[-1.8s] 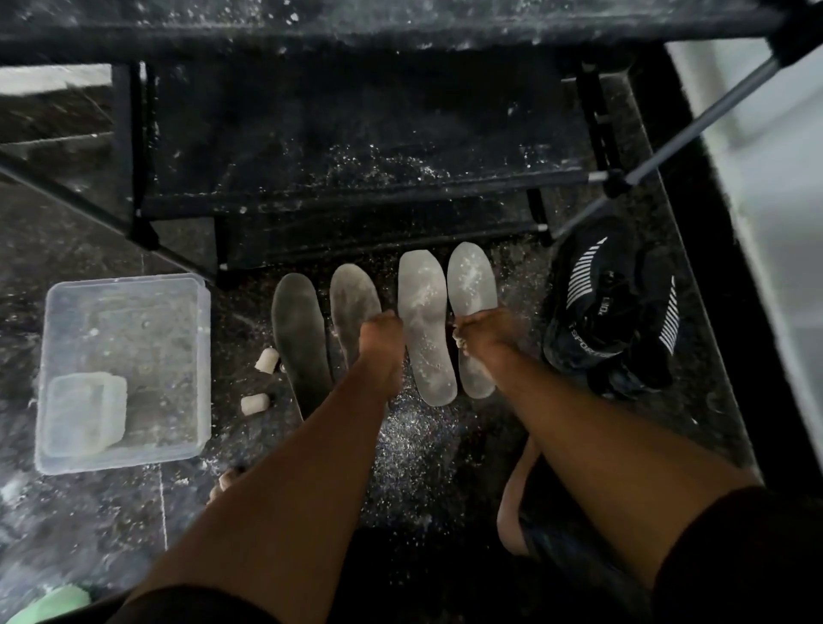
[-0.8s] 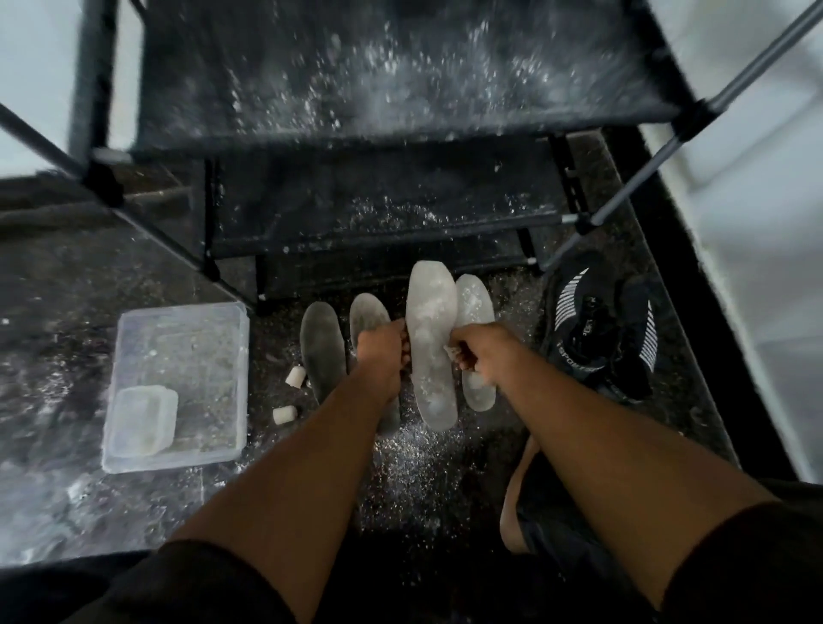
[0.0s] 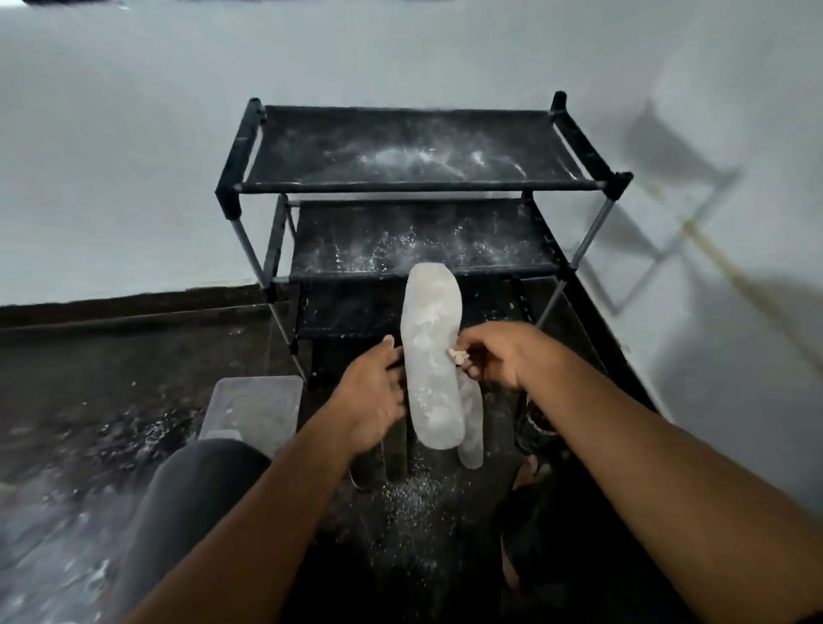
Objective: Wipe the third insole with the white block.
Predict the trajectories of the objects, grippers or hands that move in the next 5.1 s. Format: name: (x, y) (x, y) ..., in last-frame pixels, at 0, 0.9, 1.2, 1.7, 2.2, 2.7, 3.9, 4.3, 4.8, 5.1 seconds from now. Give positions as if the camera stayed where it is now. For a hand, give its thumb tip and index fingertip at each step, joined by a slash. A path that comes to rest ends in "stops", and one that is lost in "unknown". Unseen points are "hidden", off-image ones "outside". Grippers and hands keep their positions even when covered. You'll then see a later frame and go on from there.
powder-coated grey insole: (432, 354) (396, 345) (402, 334) (408, 326) (402, 324) (409, 331) (412, 319) stops
small white block: (459, 356) (413, 371) (404, 370) (405, 373) (402, 360) (404, 350) (385, 366) (384, 385) (404, 384) (403, 398)
left hand: (397, 340)/(424, 352) (362, 319)/(413, 332) (365, 318)/(413, 332) (378, 312)/(426, 328) (367, 310)/(420, 318) (374, 306)/(429, 321) stops
right hand: (455, 355)/(452, 351) (412, 370)/(410, 358) (408, 378)/(400, 368) (411, 381)/(408, 385) (406, 374)/(399, 359) (410, 354)/(400, 334) (387, 370)/(379, 365) (381, 391)/(374, 386) (403, 390)/(397, 383) (403, 405)/(397, 398)

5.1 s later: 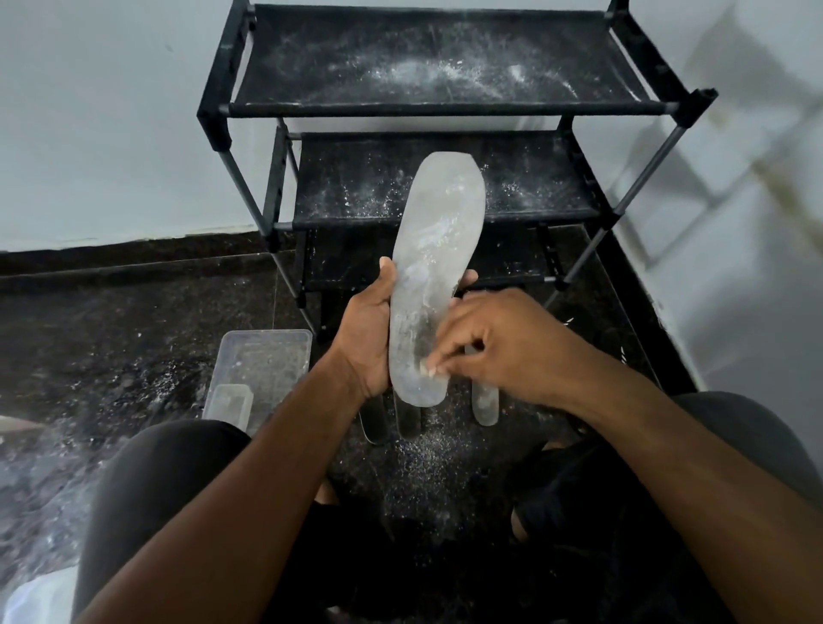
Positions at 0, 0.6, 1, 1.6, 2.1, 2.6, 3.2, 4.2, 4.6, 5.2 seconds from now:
powder-coated grey insole: (431, 277) (427, 273) (425, 271) (421, 273) (428, 284) (434, 292) (429, 299) (412, 292) (404, 283) (409, 263)
small white block: (428, 368) (420, 370) (417, 334) (411, 339) (399, 360) (412, 332) (396, 358) (401, 363) (395, 343) (414, 298)
left hand: (392, 259)/(456, 275) (391, 259)/(454, 275) (389, 260)/(449, 276) (386, 256)/(447, 276) (392, 262)/(454, 281) (401, 265)/(454, 283) (401, 268)/(452, 287) (380, 258)/(448, 275) (376, 251)/(446, 269) (351, 240)/(438, 263)
right hand: (429, 375)/(421, 367) (421, 374)/(415, 365) (411, 338)/(407, 328) (410, 345)/(403, 340) (397, 357)/(389, 361) (409, 337)/(404, 328) (396, 360)/(393, 354) (403, 358)/(396, 355) (397, 341)/(390, 341) (427, 314)/(411, 291)

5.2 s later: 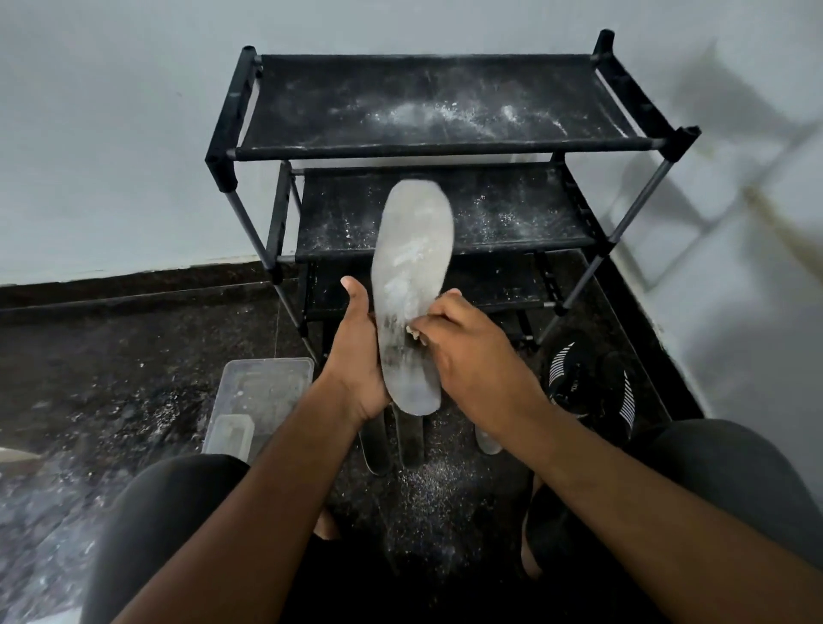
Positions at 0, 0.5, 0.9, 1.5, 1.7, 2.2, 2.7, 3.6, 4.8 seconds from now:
powder-coated grey insole: (409, 296) (425, 292) (414, 280) (403, 283) (398, 279) (408, 302) (415, 309) (404, 307) (384, 295)
small white block: (414, 331) (430, 312) (424, 318) (413, 355) (415, 358) (413, 337) (399, 351) (394, 359) (416, 351)
left hand: (352, 275)/(438, 295) (390, 280)/(438, 290) (379, 276)/(430, 291) (376, 282)/(414, 295) (373, 283)/(410, 294) (373, 284)/(425, 300) (377, 285)/(432, 303) (362, 279)/(437, 303) (339, 276)/(429, 288)
right hand: (428, 347)/(412, 324) (434, 323)/(428, 299) (434, 323)/(429, 318) (428, 356)/(416, 358) (420, 363)/(410, 364) (419, 334)/(414, 334) (403, 345)/(401, 352) (395, 354)/(393, 364) (422, 355)/(417, 357)

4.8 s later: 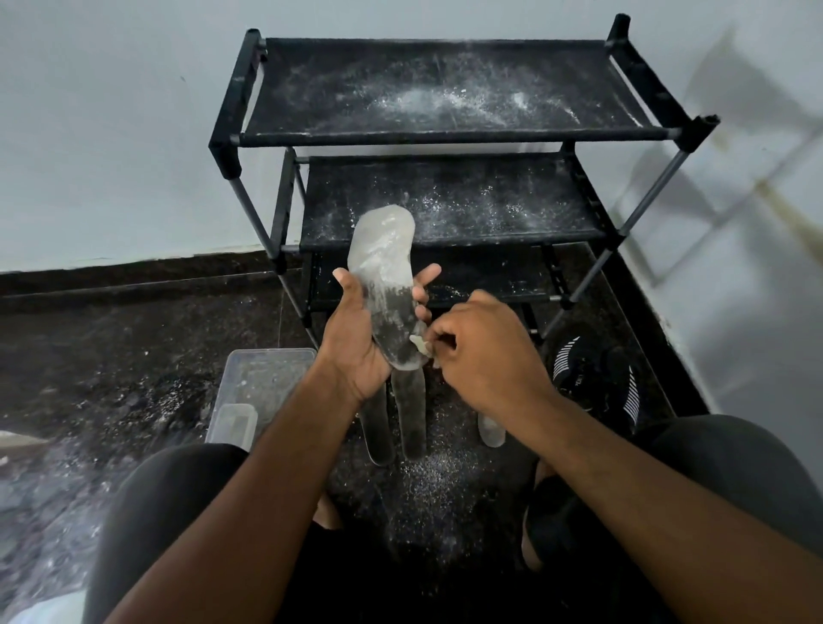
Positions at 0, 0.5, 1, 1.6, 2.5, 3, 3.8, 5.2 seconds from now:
powder-coated grey insole: (388, 286) (388, 285) (398, 274) (416, 290) (444, 312) (440, 306) (435, 296) (439, 315)
small white block: (420, 344) (400, 370) (420, 315) (408, 332) (442, 295) (431, 315) (436, 317) (400, 360)
left hand: (343, 265)/(435, 280) (342, 262)/(432, 280) (372, 270)/(427, 285) (395, 287)/(431, 288) (418, 298)/(462, 311) (413, 296)/(456, 309) (398, 293)/(437, 305) (417, 296)/(457, 313)
right hand: (427, 347)/(421, 349) (401, 371)/(397, 373) (432, 317)/(424, 310) (419, 339)/(412, 333) (449, 303)/(443, 290) (439, 324)/(432, 315) (438, 324)/(436, 317) (403, 355)/(395, 358)

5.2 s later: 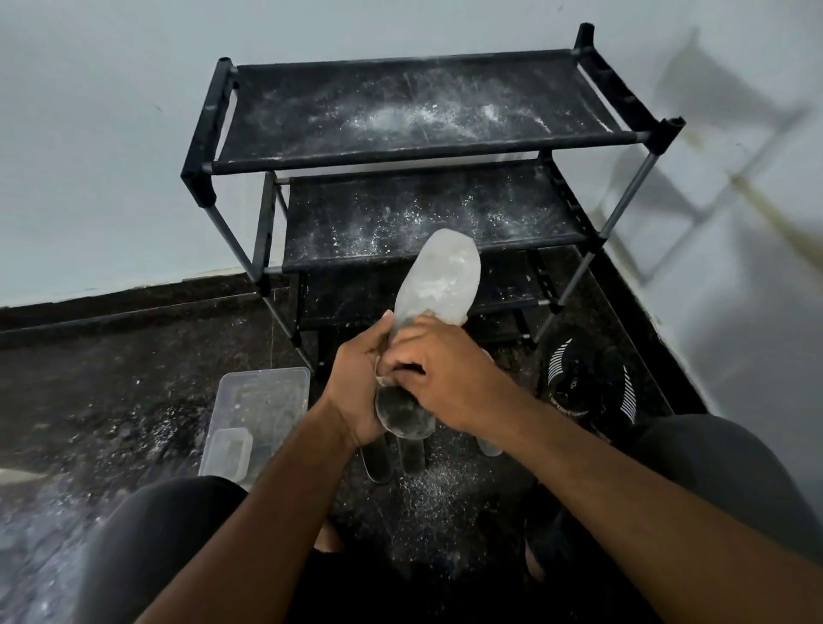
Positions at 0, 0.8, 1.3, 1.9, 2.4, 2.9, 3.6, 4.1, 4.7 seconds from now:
powder-coated grey insole: (422, 329) (420, 334) (420, 338) (426, 346) (424, 340) (436, 356) (436, 360) (430, 354) (426, 351)
small white block: (383, 378) (383, 346) (385, 345) (396, 334) (404, 329) (416, 313) (400, 332) (439, 297) (440, 306)
left hand: (398, 312)/(441, 327) (381, 305)/(440, 323) (356, 301)/(434, 315) (363, 307)/(442, 328) (367, 305)/(440, 324) (379, 304)/(454, 326) (378, 303)/(464, 340) (409, 311)/(460, 341) (403, 313)/(447, 339)
right hand: (386, 373)/(378, 377) (395, 347)/(389, 348) (400, 349)/(388, 349) (406, 344)/(394, 342) (410, 333)/(405, 330) (427, 316)/(419, 319) (412, 331)/(407, 333) (451, 300)/(445, 308) (448, 315)/(442, 319)

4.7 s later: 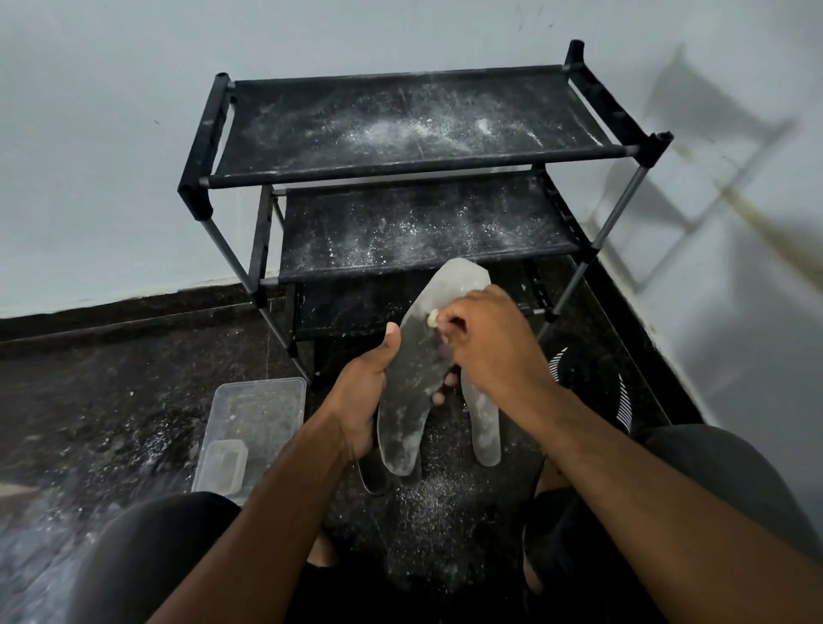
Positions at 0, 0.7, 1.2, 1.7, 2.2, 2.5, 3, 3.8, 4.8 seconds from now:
powder-coated grey insole: (422, 363) (416, 352) (411, 352) (414, 349) (410, 343) (407, 339) (404, 334) (390, 324) (399, 330)
small white block: (435, 318) (440, 320) (411, 362) (434, 341) (417, 360) (405, 387) (400, 388) (392, 389) (405, 376)
left hand: (398, 325)/(442, 351) (386, 325)/(434, 350) (381, 322)/(421, 345) (382, 322)/(423, 351) (376, 321)/(419, 343) (371, 321)/(422, 340) (364, 315)/(416, 328) (346, 309)/(407, 327) (369, 317)/(420, 328)
right hand: (443, 327)/(437, 331) (447, 329)/(442, 333) (425, 374)/(416, 373) (446, 353)/(435, 360) (429, 368)/(421, 374) (421, 390)/(411, 393) (395, 370)/(389, 352) (395, 381)/(390, 385) (399, 372)/(396, 375)

